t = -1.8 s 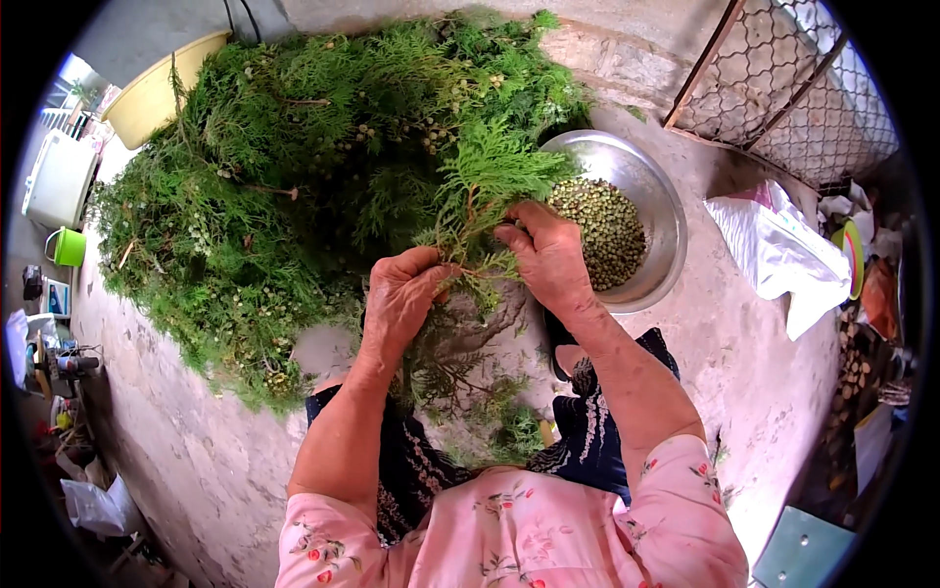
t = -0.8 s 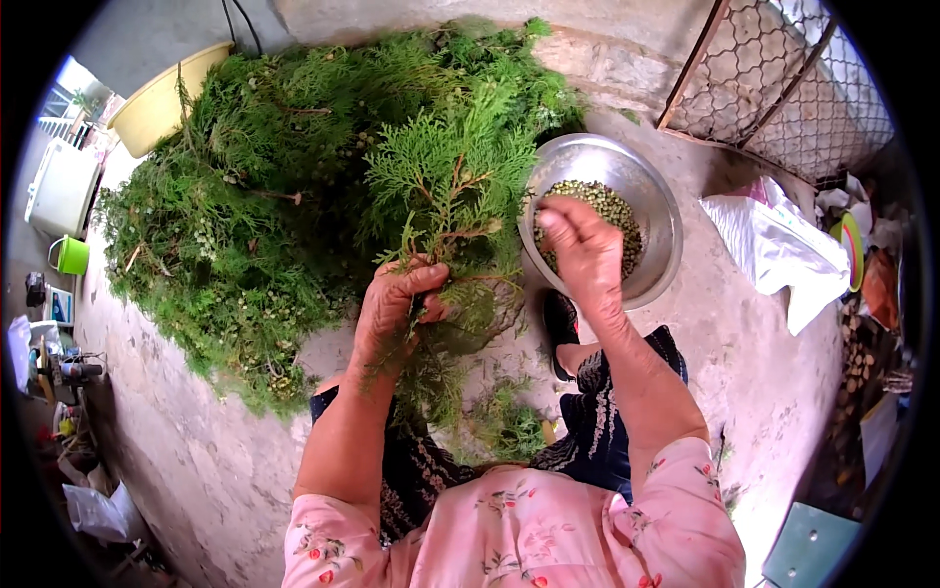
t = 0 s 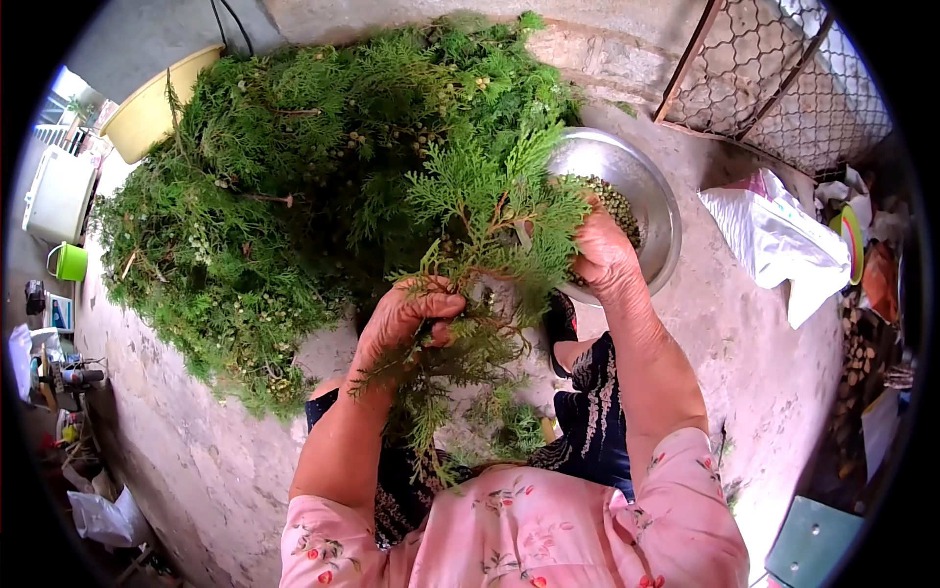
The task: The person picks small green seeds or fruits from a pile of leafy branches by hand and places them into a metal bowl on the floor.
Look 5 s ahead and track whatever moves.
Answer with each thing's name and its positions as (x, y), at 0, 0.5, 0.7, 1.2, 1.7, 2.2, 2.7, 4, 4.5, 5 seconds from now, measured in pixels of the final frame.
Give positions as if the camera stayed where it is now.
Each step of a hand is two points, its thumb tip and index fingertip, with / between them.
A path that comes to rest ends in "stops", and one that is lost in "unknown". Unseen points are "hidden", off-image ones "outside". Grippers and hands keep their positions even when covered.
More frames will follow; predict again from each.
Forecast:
green cypress branch with flat fronds: (473, 265) (473, 264) (471, 264) (381, 248) (366, 255) (385, 246) (472, 189) (777, 367) (776, 531) hidden
left hand: (457, 297)/(446, 293) (457, 293)/(446, 307) (459, 293)/(449, 309) (363, 246)/(372, 269) (323, 255)/(343, 235) (342, 220)/(370, 218) (371, 233)/(383, 225) (385, 270)/(390, 271) (405, 292)/(408, 295) (425, 304)/(422, 315)
right hand: (553, 209)/(538, 191) (517, 224)/(517, 215) (513, 221)/(516, 218) (651, 185)/(668, 169) (489, 284)/(474, 239) (459, 310)/(430, 261) (529, 254)/(524, 227) (795, 394)/(794, 373) (778, 575)/(785, 564) (735, 482)/(741, 472)

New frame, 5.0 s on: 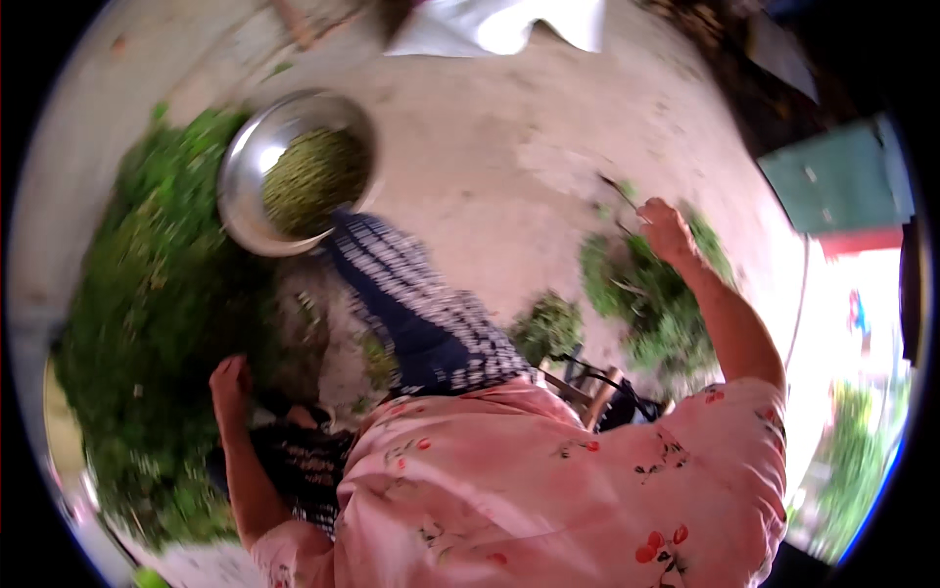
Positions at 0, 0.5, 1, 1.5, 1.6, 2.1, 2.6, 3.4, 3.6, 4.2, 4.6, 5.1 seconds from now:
small sprig with green seeds: hidden hidden hidden hidden hidden hidden hidden hidden hidden hidden (334, 286) (244, 339)
left hand: (239, 356)/(245, 363) (231, 388)/(237, 378) (176, 403)/(173, 392) (183, 459)/(178, 451) (183, 458)/(179, 452) (175, 452)/(166, 440) (208, 425)/(200, 406) (207, 407)/(205, 400) (205, 412)/(199, 402) (257, 429)/(245, 414) (250, 425)/(244, 407) (215, 399)/(203, 386)
right hand: (645, 226)/(641, 213) (271, 284)/(263, 279) (328, 293)/(326, 296) (340, 321)/(336, 309) (343, 315)/(341, 309) (441, 288)/(444, 288) (304, 346)/(307, 347) (255, 400)/(254, 406) (309, 396)/(298, 402) (314, 341)/(315, 338) (333, 287)/(337, 284) (246, 333)/(248, 337)

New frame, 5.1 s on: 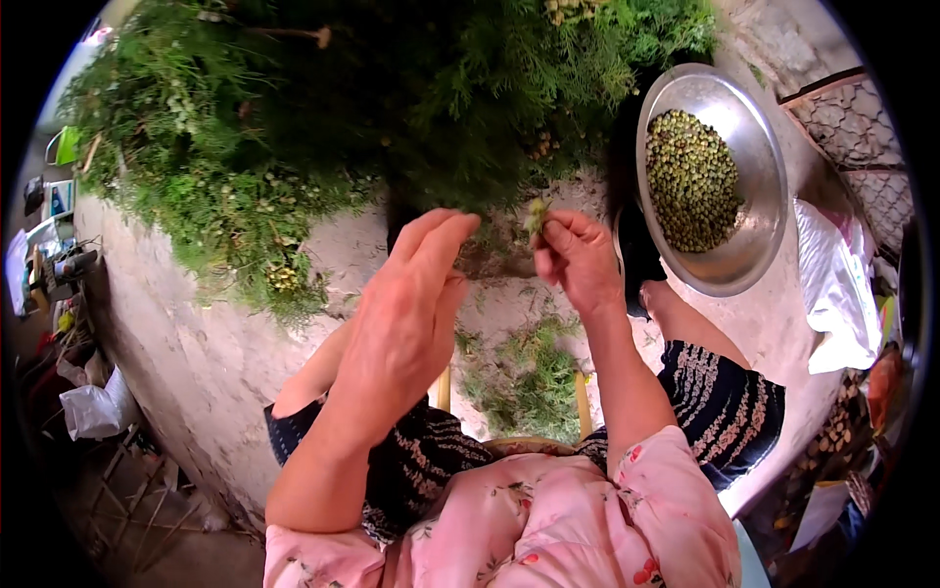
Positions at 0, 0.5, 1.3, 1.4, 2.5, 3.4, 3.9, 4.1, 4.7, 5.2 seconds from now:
small sprig with green seeds: (536, 218) (510, 277) hidden hidden hidden hidden hidden hidden hidden hidden
left hand: (459, 279)/(465, 234) (516, 308)/(506, 252) (427, 228)/(449, 224) (409, 228)/(427, 209) (350, 238)/(365, 246) (566, 342)/(574, 314) (564, 287)/(562, 260) (561, 229)/(551, 210) (540, 216)/(534, 193) (536, 200)/(527, 176)
right hand: (552, 224)/(540, 222) (539, 270)/(519, 278) (514, 332)/(516, 335) (527, 320)/(527, 318) (514, 245)/(515, 235) (657, 199)/(627, 195) (632, 106)/(621, 94) (588, 29)/(583, 16) outside outside

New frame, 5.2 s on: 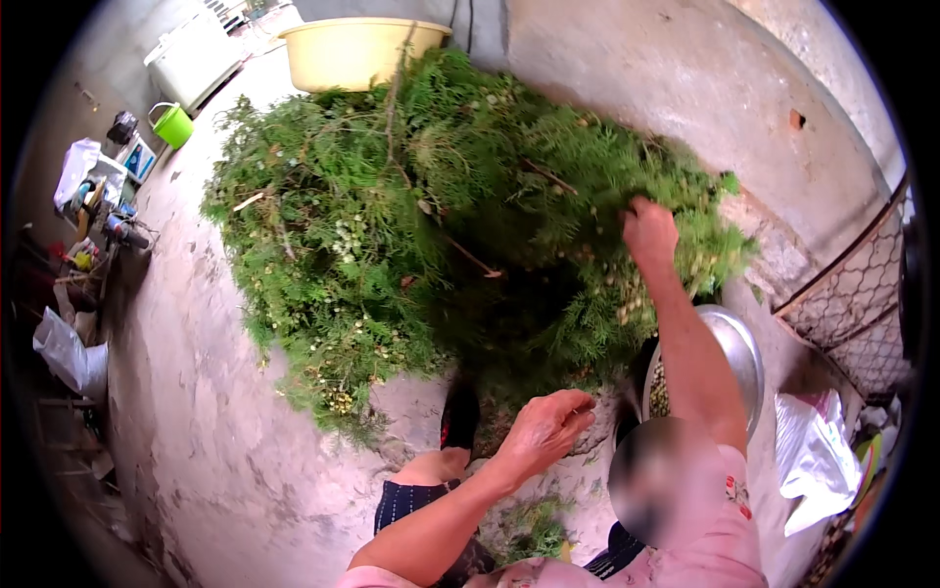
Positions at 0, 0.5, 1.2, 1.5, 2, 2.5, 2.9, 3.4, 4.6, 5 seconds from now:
forked cypress branch with seed clusters: (639, 250) (561, 225) (572, 290) (575, 322) (612, 334) (597, 342) (623, 363) (641, 376) (602, 418) (612, 427)
left hand: (594, 414)/(590, 401) (548, 372)/(554, 362) (536, 333)/(535, 328) (562, 343)/(567, 349) (590, 361)/(592, 366) (573, 363)/(576, 366) (623, 402)/(622, 394) (611, 382)/(594, 374) (616, 396)/(612, 384) (622, 400)/(621, 394)
right hand: (627, 214)/(636, 216) (558, 199)/(569, 204) (616, 399)/(622, 391) (590, 426)/(600, 420) (694, 364)/(681, 348) (760, 368)/(753, 359) (686, 379)/(678, 372) (653, 381)/(647, 387) (640, 394)/(633, 386) (658, 380)/(645, 375)

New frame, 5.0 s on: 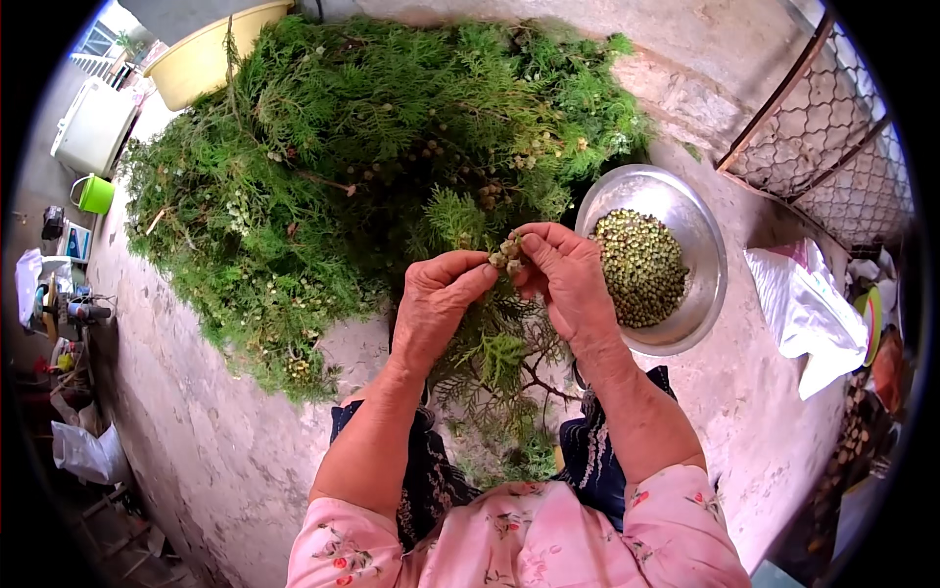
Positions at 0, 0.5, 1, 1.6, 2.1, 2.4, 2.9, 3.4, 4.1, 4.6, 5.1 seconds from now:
forked cypress branch with seed clusters: (492, 301) (500, 309) (491, 310) (489, 314) (492, 315) (492, 308) (483, 300) (477, 299) (467, 283) (444, 279) (464, 285)
left hand: (489, 269)/(493, 263) (497, 272)/(500, 267) (495, 267)/(493, 265) (491, 270)/(491, 269) (494, 277)/(492, 278) (505, 300)/(501, 297) (489, 278)/(466, 266) (485, 291)/(483, 282) (464, 268)/(459, 257) (418, 246)/(413, 254) (430, 252)/(443, 257)
right hand: (527, 236)/(514, 235) (571, 214)/(561, 216) (490, 261)/(508, 225) (526, 226)/(504, 252) (519, 232)/(504, 253) (525, 229)/(512, 227) (501, 240)/(506, 245) (482, 253)/(482, 259) (493, 263)/(487, 258) (708, 226)/(723, 217) (542, 252)/(535, 232)

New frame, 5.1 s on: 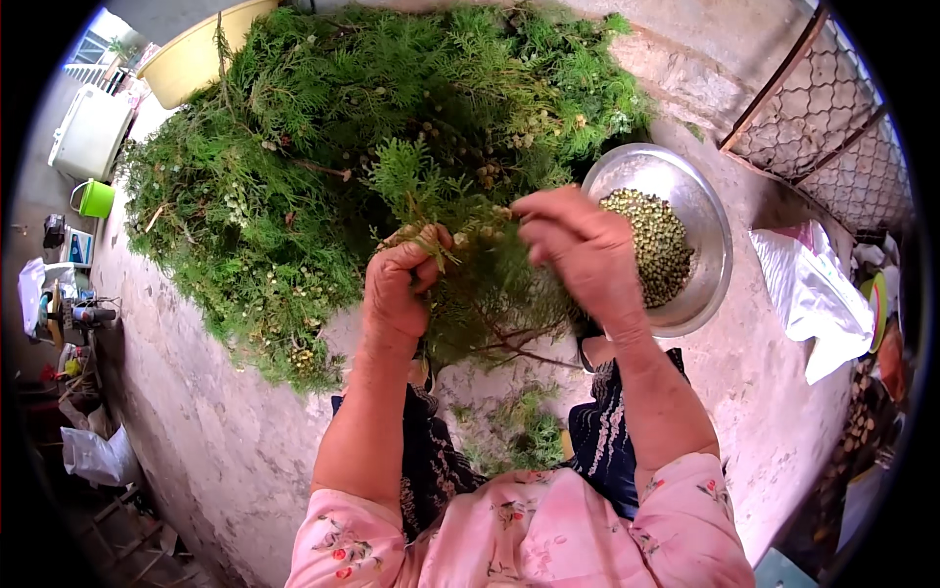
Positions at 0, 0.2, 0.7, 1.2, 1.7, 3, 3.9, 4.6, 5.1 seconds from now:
forked cypress branch with seed clusters: (463, 265) (464, 272) (455, 265) (458, 255) (470, 259) (478, 261) (470, 253) (481, 259) (458, 253)
left hand: (426, 231)/(441, 235) (447, 235)/(458, 242) (470, 249)/(461, 238) (435, 225)/(441, 237) (478, 243)/(470, 235) (492, 257)/(489, 246) (480, 240)/(477, 229) (503, 242)/(499, 239) (474, 222)/(476, 222)
right hand: (542, 228)/(535, 206) (488, 260)/(475, 234) (524, 214)/(520, 212) (563, 199)/(561, 177) (501, 228)/(498, 223) (528, 210)/(517, 208) (552, 197)/(541, 182) (523, 221)/(517, 196) (514, 237)/(491, 210)

